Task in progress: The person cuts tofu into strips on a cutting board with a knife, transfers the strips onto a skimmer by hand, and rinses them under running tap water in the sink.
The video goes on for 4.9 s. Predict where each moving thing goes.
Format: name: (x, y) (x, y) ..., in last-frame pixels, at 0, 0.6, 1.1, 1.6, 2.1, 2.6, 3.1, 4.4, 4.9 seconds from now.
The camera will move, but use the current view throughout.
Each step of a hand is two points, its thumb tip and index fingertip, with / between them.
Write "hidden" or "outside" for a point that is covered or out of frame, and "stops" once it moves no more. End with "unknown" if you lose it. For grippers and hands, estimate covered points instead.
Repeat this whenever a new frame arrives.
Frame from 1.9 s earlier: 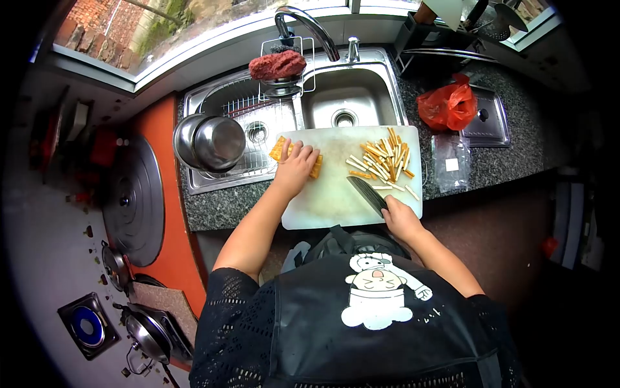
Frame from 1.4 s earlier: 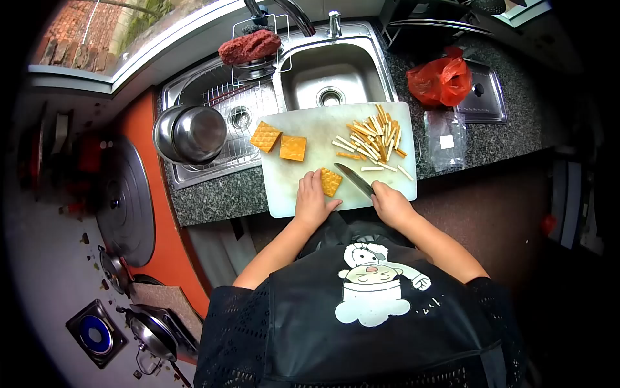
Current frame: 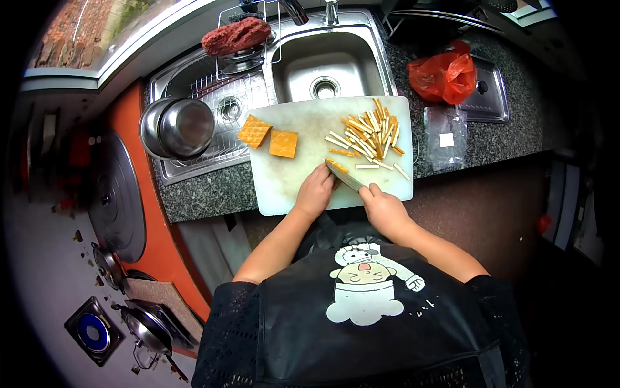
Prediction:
kitchen knife: (348, 178) (335, 169) (342, 175) (336, 175) (338, 171) (335, 173) (335, 173) (321, 176) (316, 175)
square tofu slice: (334, 175) (330, 175) (329, 176) (327, 177) (327, 177) (326, 180) (328, 179) (323, 184) (321, 185)
left hand: (337, 183)/(336, 174) (331, 186)/(332, 175) (330, 181)/(331, 171) (328, 184)/(330, 175) (325, 185)/(329, 175) (326, 186)/(329, 176) (324, 188)/(328, 178) (323, 192)/(326, 184) (322, 194)/(324, 186)
right hand: (370, 203)/(367, 195) (357, 194)/(354, 187) (367, 200)/(364, 192) (362, 194)/(360, 188) (362, 189)/(362, 183) (358, 190)/(358, 184) (358, 188)/(358, 183) (346, 193)/(345, 187) (338, 189)/(338, 183)

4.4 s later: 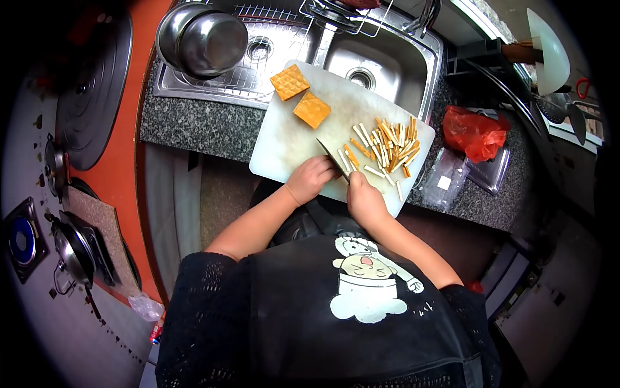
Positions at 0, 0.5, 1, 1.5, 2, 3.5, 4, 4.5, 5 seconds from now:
kitchen knife: (336, 161) (332, 158) (337, 169) (344, 168) (373, 160) (364, 180) (365, 171) (353, 169) (340, 156)
square tofu slice: (312, 109) (312, 109) (312, 109) (312, 109) (312, 109) (315, 117) (325, 157) (330, 162) (330, 160)
left hand: (330, 178)/(337, 171) (328, 179)/(334, 172) (325, 177)/(332, 172) (305, 164)/(307, 157) (325, 149)/(329, 141) (322, 131)/(313, 103) (327, 171)/(326, 136) (329, 167)/(334, 154) (328, 169)/(333, 157)
right hand: (353, 190)/(355, 183) (346, 182)/(350, 177) (353, 193)/(358, 188) (358, 193)/(362, 185) (379, 181)/(385, 176) (376, 203)/(379, 197) (376, 194)/(378, 187) (369, 196)/(371, 189) (360, 182)/(360, 174)

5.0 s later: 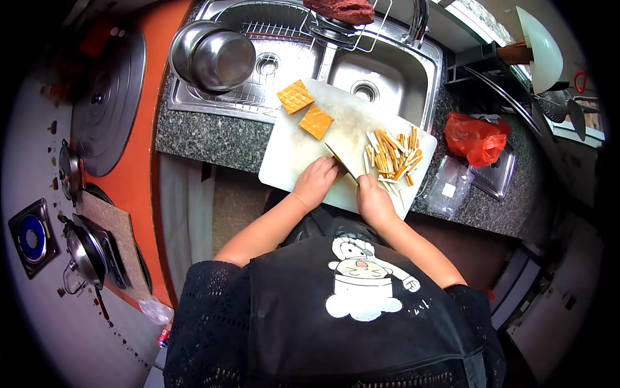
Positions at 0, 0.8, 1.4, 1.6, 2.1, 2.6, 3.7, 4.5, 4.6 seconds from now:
kitchen knife: (344, 166) (346, 175) (339, 171) (330, 159) (333, 166) (338, 175) (345, 164) (348, 172) (347, 173)
square tofu slice: (335, 171) (333, 171) (330, 171) (330, 171) (329, 171) (313, 175) (338, 168) stops
left hand: (332, 178)/(337, 167) (331, 180)/(336, 171) (328, 180)/(335, 171) (327, 181)/(334, 172) (327, 179)/(333, 172) (315, 183)/(316, 171) (334, 174)/(340, 166) stops
right hand: (363, 191)/(362, 183) (367, 198)/(367, 190) (360, 195)/(360, 187) (350, 183)/(351, 177) (353, 189)/(352, 180) (356, 195)/(359, 189) (361, 187)/(363, 181) (365, 194)/(366, 187) (365, 196)/(365, 188)

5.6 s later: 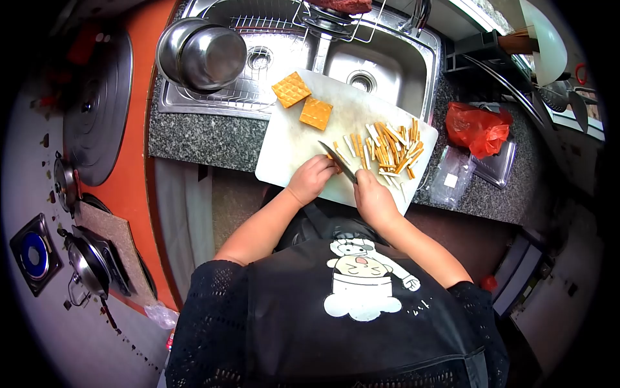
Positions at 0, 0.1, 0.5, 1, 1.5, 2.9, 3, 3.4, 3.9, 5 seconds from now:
kitchen knife: (340, 163) (342, 168) (342, 152) (366, 162) (365, 175) (349, 165) (347, 161) (350, 166) (347, 163) (342, 167)
square tofu slice: (316, 113) (316, 113) (316, 113) (316, 114) (315, 129) (333, 161) (333, 160) (332, 162) stops
left hand: (331, 176)/(338, 170) (330, 175)/(337, 170) (328, 174)/(334, 169) (305, 131)/(316, 102) (315, 139)/(340, 113) (331, 165)/(336, 156) (330, 164)/(336, 155) (328, 166)/(335, 156) (329, 166)/(335, 159) (324, 169)/(331, 162)
right hand: (358, 188)/(360, 181) (361, 192)/(361, 185) (352, 179)/(359, 174) (374, 184)/(380, 175) (374, 197)/(380, 188) (366, 195)/(365, 186) (363, 189)/(363, 180) (368, 193)/(367, 185) (365, 189)/(365, 182) (361, 191)/(360, 184)

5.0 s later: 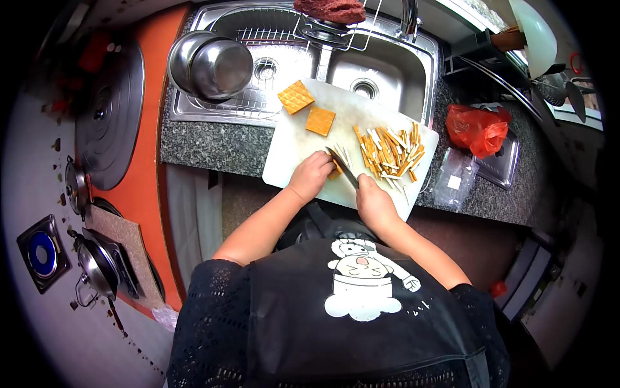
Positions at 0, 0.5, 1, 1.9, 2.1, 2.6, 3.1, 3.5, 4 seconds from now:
kitchen knife: (345, 170) (342, 171) (341, 168) (327, 152) (331, 164) (328, 156) (325, 150) (332, 172) (333, 172)
left hand: (328, 172)/(334, 165) (326, 173)/(332, 168) (323, 175)/(330, 168) (321, 174)/(327, 168) (321, 175)/(326, 169) (317, 174)/(323, 167) (320, 173)/(324, 168) (298, 165)/(299, 161) (317, 171)/(322, 166)
right hand: (363, 193)/(362, 186) (361, 194)/(361, 188) (359, 191)/(360, 185) (340, 177)/(342, 170) (348, 187)/(350, 179) (340, 179)/(343, 172) (335, 175)/(340, 169) (346, 195)/(350, 190) (345, 195)/(348, 190)

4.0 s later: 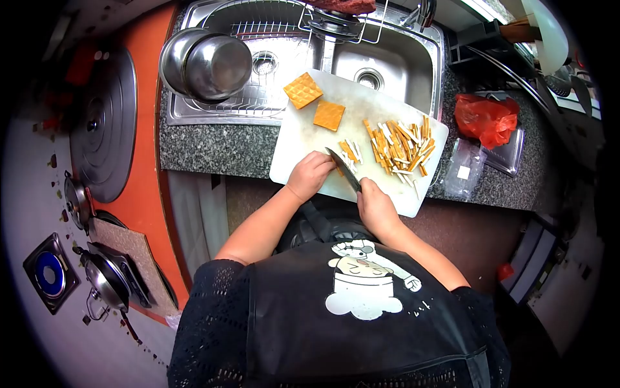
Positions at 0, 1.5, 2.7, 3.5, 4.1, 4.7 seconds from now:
kitchen knife: (346, 171) (373, 169) (347, 162) (328, 143) (329, 137) (328, 145)
square tofu slice: (328, 115) (337, 158) (333, 157) (330, 157) stops
left hand: (329, 170)/(334, 165) (331, 170)/(346, 149) (328, 165)/(331, 153) (325, 162)/(328, 154) stops
right hand: (360, 194)/(363, 189) (381, 193)/(386, 186) (364, 186)/(366, 182) (348, 168)/(348, 162) (342, 160)/(346, 153) (344, 168)/(348, 162)

